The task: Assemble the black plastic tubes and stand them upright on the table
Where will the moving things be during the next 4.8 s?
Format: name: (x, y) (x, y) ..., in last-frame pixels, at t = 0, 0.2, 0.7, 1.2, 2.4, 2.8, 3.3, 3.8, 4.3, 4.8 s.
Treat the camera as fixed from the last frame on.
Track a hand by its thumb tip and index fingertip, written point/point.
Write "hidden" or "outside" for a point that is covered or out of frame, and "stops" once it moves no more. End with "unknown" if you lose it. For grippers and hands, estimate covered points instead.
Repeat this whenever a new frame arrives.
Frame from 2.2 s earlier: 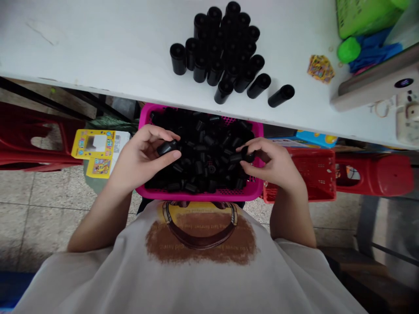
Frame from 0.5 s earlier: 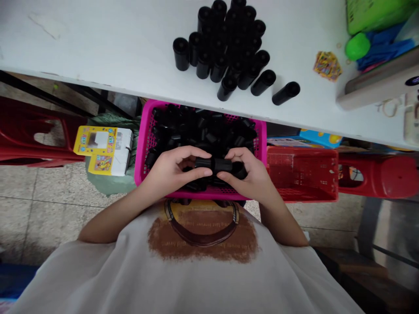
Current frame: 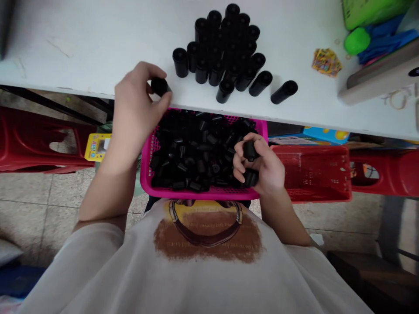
black plastic tube: (159, 86) (169, 74) stops
black plastic tube: (250, 150) (257, 145) (256, 149) (243, 155) (199, 81) stops
black plastic tube: (251, 178) (257, 177) (258, 177) hidden (268, 158) (269, 150) (244, 166) (226, 169) (269, 97) (273, 94)
left hand: (176, 101)/(168, 78) (185, 95)/(167, 57) (210, 181)/(209, 179) (227, 174)/(209, 147) (218, 122)/(222, 110) (220, 179)/(229, 170) (219, 164)/(213, 152) (222, 170)/(224, 156) (205, 185)/(218, 168) (206, 180)/(219, 180)
right hand: (251, 142)/(243, 139) (268, 136)/(248, 128) (266, 142)/(251, 133) (248, 161)/(240, 135) (276, 153)/(276, 151) (275, 143)/(270, 145) (230, 177)/(239, 159) (216, 181)/(219, 153) (264, 109)/(276, 76) (239, 188)/(231, 190)

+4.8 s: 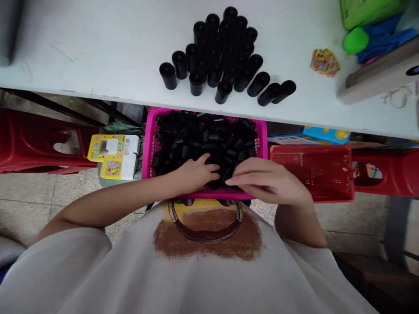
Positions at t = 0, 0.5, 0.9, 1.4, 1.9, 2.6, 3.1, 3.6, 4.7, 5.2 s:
black plastic tube: hidden (219, 152) (233, 157) (223, 163) (212, 167) (270, 83) (274, 77) stops
black plastic tube: hidden hidden (195, 169) hidden hidden (199, 172) (213, 167) (217, 166) (249, 90) (248, 90)
black plastic tube: hidden (192, 158) (179, 150) (175, 147) (187, 162) (176, 155) (177, 151) (176, 157) (168, 148) (149, 141)
left hand: (206, 180)/(218, 179) (216, 167)/(217, 148) (198, 152)/(201, 142) (198, 147)/(189, 150) (216, 162)/(209, 159) (183, 141)/(196, 154) (194, 157)/(181, 162) (196, 168)/(186, 168) (180, 156)/(170, 140) (162, 148)/(154, 130)
right hand: (237, 187)/(228, 189) (219, 168)/(217, 143) (230, 165)/(235, 144) (220, 176)/(220, 156) (211, 180)/(210, 158) (255, 103)/(274, 82) (213, 173)/(215, 150) (218, 174)/(213, 158) (251, 91)/(245, 68) (187, 174)/(178, 163)

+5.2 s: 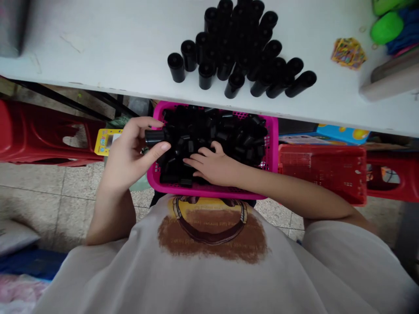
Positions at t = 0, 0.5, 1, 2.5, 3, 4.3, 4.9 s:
black plastic tube: (155, 136) (159, 139) (153, 145) (204, 165) (204, 162) (159, 66) (159, 66)
black plastic tube: hidden hidden hidden (233, 177) (226, 179) (257, 151) (237, 158)
left hand: (169, 144)/(160, 125) (170, 148)/(165, 133) (164, 152)/(158, 140) (207, 165)/(204, 159) (206, 165)/(204, 159) (153, 105)/(150, 89) (180, 167)/(181, 156)
right hand: (192, 171)/(183, 159) (165, 191)/(157, 184) (206, 174)/(196, 174) (239, 153)/(243, 149) (222, 161)/(225, 162) (270, 144)/(256, 144) (237, 161)/(242, 152)

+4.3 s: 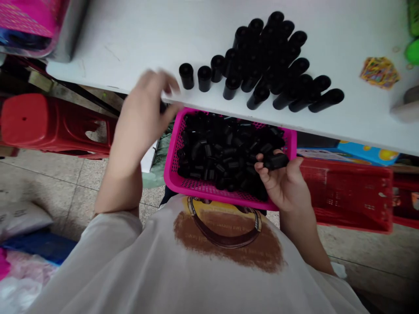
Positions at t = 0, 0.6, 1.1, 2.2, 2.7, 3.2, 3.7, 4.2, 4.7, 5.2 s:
black plastic tube: (276, 161) (255, 167) (254, 171) (170, 80) (175, 72) stops
black plastic tube: hidden hidden hidden (281, 167) (273, 168) (265, 170) (255, 183) (267, 183) (231, 179) (248, 149)
left hand: (180, 110)/(180, 95) (196, 170)/(197, 159) (204, 173)/(206, 161) (176, 98)/(148, 48) (191, 110)/(181, 107) (215, 154)/(213, 132) (222, 166)/(228, 152) (237, 182)/(235, 172) (237, 190)/(238, 178) (229, 178)/(228, 162)
right hand: (292, 156)/(275, 155) (256, 170)/(260, 161) (254, 173)/(259, 166) (272, 161)/(268, 154) (267, 165)/(260, 158) (270, 166)/(263, 149) (243, 182)/(244, 178) (258, 187)/(260, 176) (242, 186)/(231, 163) (246, 162)/(225, 155)

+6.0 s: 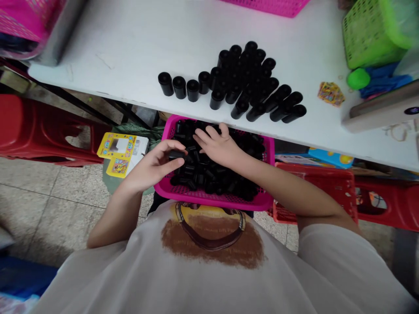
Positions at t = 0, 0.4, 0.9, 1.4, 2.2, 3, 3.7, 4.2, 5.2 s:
black plastic tube: (176, 155) (187, 157) (206, 164) (149, 96) hidden hidden hidden hidden hidden
bunch of black plastic tubes: (245, 78) (245, 78) (245, 78) (245, 78) (242, 71) (248, 47) stops
handful of black tube pieces: hidden hidden hidden hidden hidden hidden (206, 148) (200, 154) (190, 157)
handful of black tube pieces: hidden hidden hidden hidden hidden hidden (223, 157) (247, 158) (250, 163)
left hand: (186, 161)/(184, 152) (195, 166)/(191, 153) (207, 169)/(205, 158) (164, 104)/(142, 61) (220, 109)/(222, 32) (209, 101)/(209, 98) (205, 154)/(209, 142) (212, 160)/(206, 156) (213, 157)/(193, 149)
right hand: (203, 147)/(191, 143) (209, 165)/(209, 146) (209, 175)/(209, 159) (274, 123)/(291, 105) (230, 114)/(258, 61) (236, 145)/(230, 139) (218, 166)/(214, 149) (231, 159)/(234, 144) (255, 137)/(240, 150)

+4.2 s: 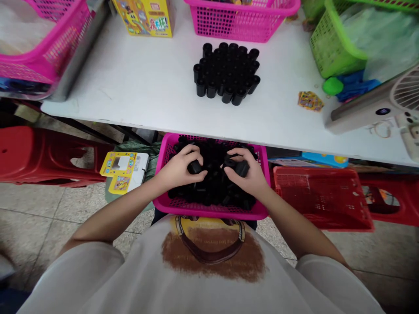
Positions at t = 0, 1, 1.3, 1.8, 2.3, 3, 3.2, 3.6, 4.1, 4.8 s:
black plastic tube: hidden (207, 167) (210, 168) (207, 165) (207, 164) (206, 167) (209, 171) (208, 176) (218, 169) (199, 101)
handful of black tube pieces: (194, 167) (182, 171) (185, 175) (184, 178) (183, 179) (183, 176) (184, 178) (182, 180) (193, 174) (176, 86)
handful of black tube pieces: (238, 167) (239, 173) (237, 177) (229, 182) (226, 185) (249, 187) (252, 188) (250, 193) (239, 186) (242, 191)
left hand: (206, 172)/(200, 168) (202, 170)/(185, 163) (209, 171)/(187, 168) (208, 172)/(185, 171) (210, 170)/(185, 170) (203, 170)/(186, 168) (205, 172)/(191, 171) (206, 176)/(188, 175) (218, 173)/(201, 175) (193, 92)/(185, 87)
right hand: (223, 169)/(226, 155) (240, 148)/(230, 160) (236, 157)/(229, 151) (230, 159)/(226, 156) (228, 158)/(223, 156) (226, 180)/(237, 168) (234, 177)/(243, 166) (223, 184)/(232, 174) (216, 180)/(225, 166) (236, 168)/(233, 161)

